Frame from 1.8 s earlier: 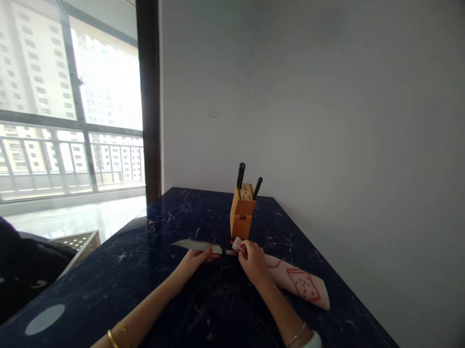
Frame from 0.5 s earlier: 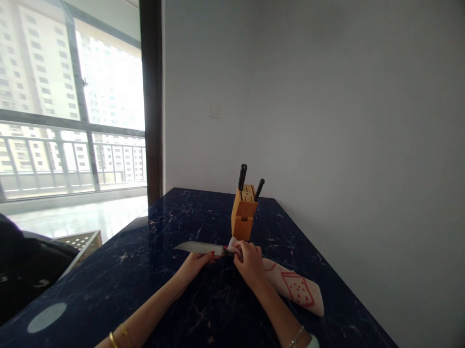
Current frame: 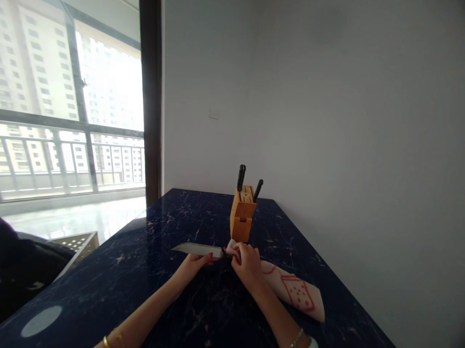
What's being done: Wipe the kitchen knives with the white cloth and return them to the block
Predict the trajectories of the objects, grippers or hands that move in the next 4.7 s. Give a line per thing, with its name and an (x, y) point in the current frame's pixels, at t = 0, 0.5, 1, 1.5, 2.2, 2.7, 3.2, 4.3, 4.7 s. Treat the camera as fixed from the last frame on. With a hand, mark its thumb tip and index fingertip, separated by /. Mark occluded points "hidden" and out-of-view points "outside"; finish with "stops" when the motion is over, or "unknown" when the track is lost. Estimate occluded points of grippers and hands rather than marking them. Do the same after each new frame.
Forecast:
white cloth with red pattern: (281, 282) (279, 281) (275, 282) (277, 281) (291, 282) (297, 286) (297, 286) (270, 279) (269, 278)
left hand: (216, 253)/(219, 253) (215, 253)/(220, 251) (215, 254)/(218, 253) (212, 252)/(217, 251) (212, 251)/(216, 253) (209, 247)/(215, 251) (205, 243)/(211, 244) (212, 250)/(214, 251) (210, 249)/(212, 248)
right hand: (238, 256)/(234, 251) (235, 261)/(230, 253) (233, 262)/(227, 256) (234, 265)/(228, 259) (245, 260)/(242, 256) (229, 255)/(228, 253) (229, 255)/(229, 257) (228, 264)/(224, 260) (228, 266)/(223, 259)

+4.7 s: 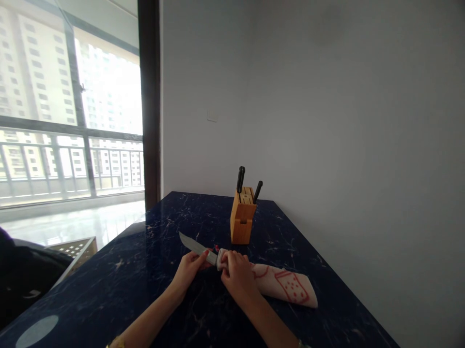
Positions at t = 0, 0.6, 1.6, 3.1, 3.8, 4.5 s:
knife with black handle and metal bolster: (208, 255) (207, 254) (221, 250) (255, 186) (252, 196) (252, 196)
slim black-handled knife: (256, 194) (256, 194) (256, 194) hidden (260, 191) (245, 221)
left hand: (211, 252)/(213, 251) (208, 251)/(210, 248) (202, 244)/(213, 251) (210, 250)/(217, 261) (210, 250)/(217, 258) (214, 254)/(216, 269)
right hand: (230, 269)/(224, 262) (232, 269)/(227, 262) (230, 250)/(227, 247) (247, 175)/(258, 180) (256, 195)/(256, 192) (258, 227)/(261, 226)

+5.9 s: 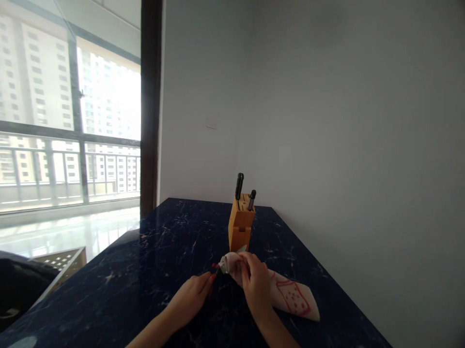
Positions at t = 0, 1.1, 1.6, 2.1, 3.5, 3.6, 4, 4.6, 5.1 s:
slim black-handled knife: (222, 265) (223, 272) (224, 273) (224, 275) (226, 272) (227, 276) (223, 273) (224, 269) (220, 260)
white cloth with red pattern: (273, 287) (268, 288) (269, 287) (268, 288) (283, 285) (279, 285) (267, 286) stops
left hand: (215, 276)/(213, 294) (218, 277)/(215, 301) (217, 275)/(215, 300) (216, 279)/(213, 302) (217, 279)/(215, 299) (218, 281)/(215, 301) (217, 278)/(216, 296) (217, 281)/(218, 294) (215, 274)/(218, 285)
right hand: (243, 262)/(238, 256) (234, 270)/(228, 267) (237, 270)/(232, 264) (234, 274)/(227, 271) (253, 256)/(250, 250) (244, 263)/(240, 258) (231, 274)/(228, 271) stops

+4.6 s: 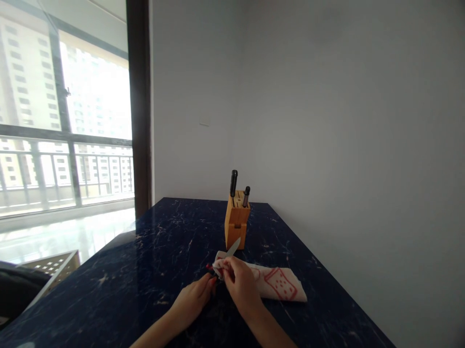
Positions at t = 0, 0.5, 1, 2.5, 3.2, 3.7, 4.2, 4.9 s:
slim black-handled knife: (219, 266) (216, 257) (221, 263) (208, 252) (223, 266) stops
left hand: (213, 278)/(214, 290) (210, 271)/(214, 282) (213, 279)/(215, 287) (208, 266)/(204, 268) (218, 277)/(221, 280) (217, 279)/(221, 283) (217, 278)/(215, 291) (217, 277)/(220, 283)
right hand: (228, 270)/(221, 266) (228, 269)/(221, 265) (228, 269)/(222, 268) (237, 262)/(232, 257) (230, 266)/(225, 263) (236, 260)/(232, 256) (251, 250)/(250, 249) (227, 267)/(222, 264)

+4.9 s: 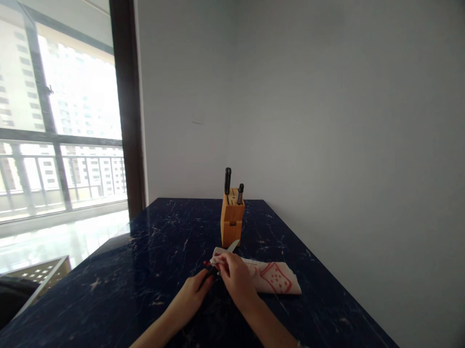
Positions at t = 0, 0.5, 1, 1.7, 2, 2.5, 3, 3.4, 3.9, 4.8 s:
slim black-handled knife: (217, 265) (216, 262) (216, 264) (200, 250) (194, 245) (196, 247) (194, 256) (195, 257) (190, 258) (203, 268)
left hand: (212, 275)/(216, 280) (212, 274)/(216, 276) (213, 274)/(219, 269) unknown
right hand: (222, 265)/(217, 261) (222, 265)/(216, 263) (222, 264)/(217, 261) (225, 266)/(219, 263) (216, 274)/(212, 264) (201, 281)/(210, 271) (220, 265)/(215, 259) (226, 259)/(219, 261) (227, 256)/(227, 248) (218, 263)/(215, 263)

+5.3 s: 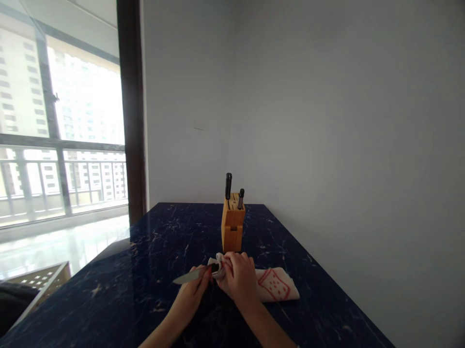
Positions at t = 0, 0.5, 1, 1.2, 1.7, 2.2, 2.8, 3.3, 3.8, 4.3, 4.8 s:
slim black-handled knife: (205, 271) (200, 274) (199, 269) (197, 266) (204, 257) (200, 262) (190, 257) (204, 266) (205, 268) (204, 268) (200, 264)
left hand: (210, 273)/(213, 280) (209, 272)/(212, 277) (206, 268)/(204, 285) (201, 263)/(198, 284) (205, 266)/(211, 271) (197, 261)/(201, 256) (188, 258)/(191, 253) (208, 270)/(210, 265) (208, 270)/(210, 265) (210, 272)/(211, 266) (200, 265)/(203, 261)
right hand: (226, 264)/(222, 263) (221, 270)/(216, 267) (230, 261)/(227, 259) (243, 255)/(240, 252) (220, 265)/(220, 263) (234, 256)/(237, 243) (226, 268)/(223, 266) (224, 269)/(220, 269) (223, 270)/(220, 269) (222, 272)/(218, 273) (234, 265)/(231, 266)

